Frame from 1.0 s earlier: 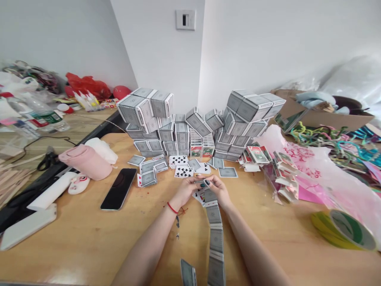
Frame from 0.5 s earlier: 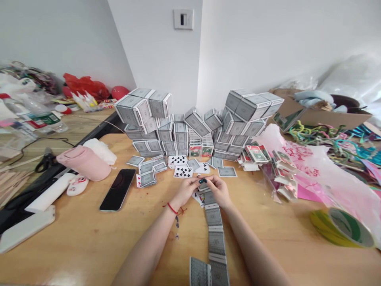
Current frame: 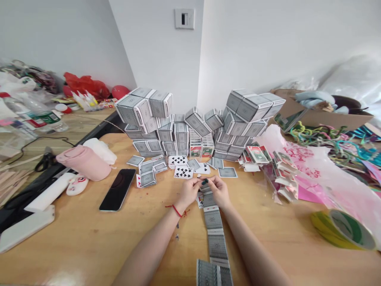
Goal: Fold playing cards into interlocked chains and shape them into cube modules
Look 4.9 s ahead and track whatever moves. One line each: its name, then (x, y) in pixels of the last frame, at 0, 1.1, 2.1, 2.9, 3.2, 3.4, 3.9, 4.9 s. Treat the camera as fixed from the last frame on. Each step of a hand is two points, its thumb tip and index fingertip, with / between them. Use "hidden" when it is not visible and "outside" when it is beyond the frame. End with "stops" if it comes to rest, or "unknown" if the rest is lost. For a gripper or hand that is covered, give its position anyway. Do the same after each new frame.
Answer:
interlocked playing card chain: (217, 244) (203, 227) (206, 233) (207, 236) (205, 237) (205, 235) (207, 232) (209, 233)
folded gray-backed card: (194, 164) (194, 164) (200, 170) (202, 176) (203, 176) (208, 183) (209, 178) (199, 172)
left hand: (204, 181)/(205, 186) (192, 178)/(197, 173) (199, 177)/(201, 165) (203, 180)/(202, 173) (204, 180)/(203, 179) (207, 184)/(208, 183) (204, 179)/(207, 177) (196, 175)/(196, 171)
right hand: (208, 180)/(207, 183) (228, 172)/(222, 167) (221, 172)/(217, 167) (219, 173)/(217, 170) (218, 173)/(216, 171) (218, 173)/(215, 171) (217, 174)/(213, 172) (216, 177)/(212, 170)

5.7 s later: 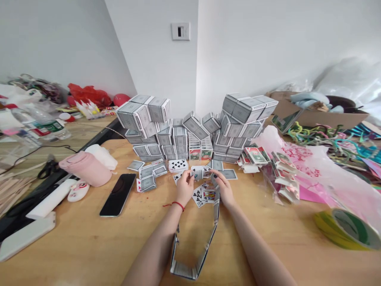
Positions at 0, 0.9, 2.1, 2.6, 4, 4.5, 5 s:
left hand: (194, 177)/(194, 174) (193, 178)/(194, 170) (191, 172)/(191, 173) (193, 174)/(192, 173) (196, 175)/(199, 173) (198, 176)/(202, 175) (199, 176)/(203, 174)
right hand: (215, 178)/(211, 172) (215, 179)/(210, 173) (216, 180)/(210, 173) (214, 180)/(207, 174) (212, 179)/(205, 176) stops

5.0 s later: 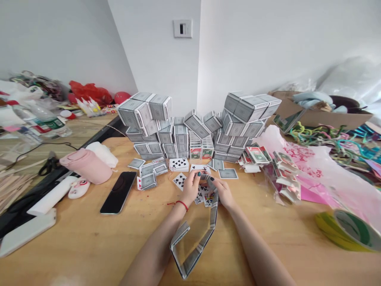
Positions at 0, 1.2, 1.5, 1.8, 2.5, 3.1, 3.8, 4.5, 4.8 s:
interlocked playing card chain: (205, 239) (205, 239) (206, 238) (209, 232) (208, 225) (208, 226) (205, 227) (203, 232) (202, 231)
face playing card: (210, 195) (210, 195) (210, 195) (210, 195) (212, 190) (209, 186) (197, 173) (207, 182) (208, 183)
left hand: (200, 175)/(204, 172) (204, 179)/(204, 175) (205, 183)/(207, 174) (201, 179)/(202, 171) (211, 197)/(210, 185) (212, 194)/(208, 179) (197, 175)/(198, 175) (204, 182)/(204, 187) (195, 172)/(198, 177)
right hand: (211, 179)/(203, 176) (211, 178)/(204, 173) (212, 177)/(208, 168) (225, 174)/(222, 165) (229, 173)/(225, 167) (227, 173)/(223, 167) (227, 175)/(222, 170) (214, 179)/(213, 180) (214, 179)/(215, 181)

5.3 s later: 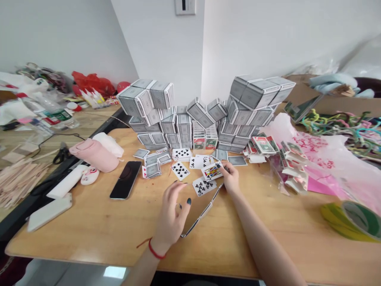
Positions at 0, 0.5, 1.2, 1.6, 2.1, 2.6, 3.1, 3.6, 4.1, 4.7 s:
interlocked playing card chain: (201, 215) (199, 214) (197, 202) (206, 199) (205, 199) (204, 199) (203, 201) (200, 205) stops
face playing card: (213, 172) (214, 171) (216, 169) (215, 170) (216, 162) (218, 161) (213, 165) (210, 164) (210, 164) (207, 164)
left hand: (185, 200)/(186, 186) (175, 208)/(176, 203) (179, 193)/(173, 181) (182, 174)/(184, 168) (188, 170)/(191, 163) (183, 164)/(192, 166) (182, 164)/(193, 168) (187, 171)/(188, 167) (182, 168)/(186, 165) (183, 169)/(187, 166)

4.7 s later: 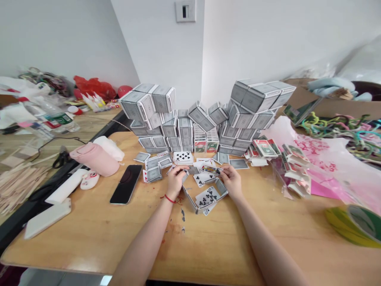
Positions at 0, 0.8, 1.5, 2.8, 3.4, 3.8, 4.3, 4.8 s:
interlocked playing card chain: (201, 208) (200, 208) (199, 210) (200, 215) (200, 216) stops
left hand: (184, 173)/(189, 170) (184, 172)/(188, 169) (186, 173)/(189, 171) (191, 177)/(199, 176) (191, 176)/(199, 177) (191, 177)/(199, 177) (192, 181)/(199, 178) (191, 181)/(200, 179)
right hand: (220, 171)/(222, 170) (220, 172)/(220, 170) (219, 175)/(214, 172) (214, 176)/(208, 174) (209, 177)/(210, 177) (210, 180)/(212, 181) (209, 179)/(213, 181) (209, 177)/(210, 178)

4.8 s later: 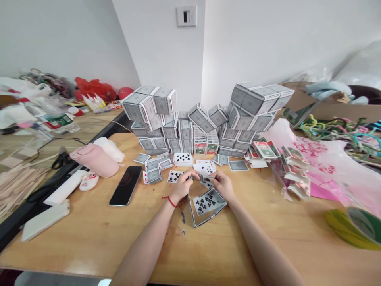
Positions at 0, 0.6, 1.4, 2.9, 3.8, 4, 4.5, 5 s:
interlocked playing card chain: (202, 220) (200, 221) (200, 223) (200, 226) (206, 222) (205, 219) (206, 216) (207, 226)
left hand: (191, 182)/(200, 180) (191, 180)/(200, 175) (195, 179)/(202, 171) (195, 182)/(204, 172) (187, 176)/(192, 171) (182, 173)/(188, 170) (187, 177)/(192, 169) (194, 186)/(198, 185)
right hand: (209, 178)/(210, 179) (214, 176)/(213, 168) (207, 177)/(206, 172) (207, 181)/(208, 184) (213, 193)/(207, 189) (215, 195)/(208, 191) (217, 191)/(214, 191) (216, 185)/(213, 182)

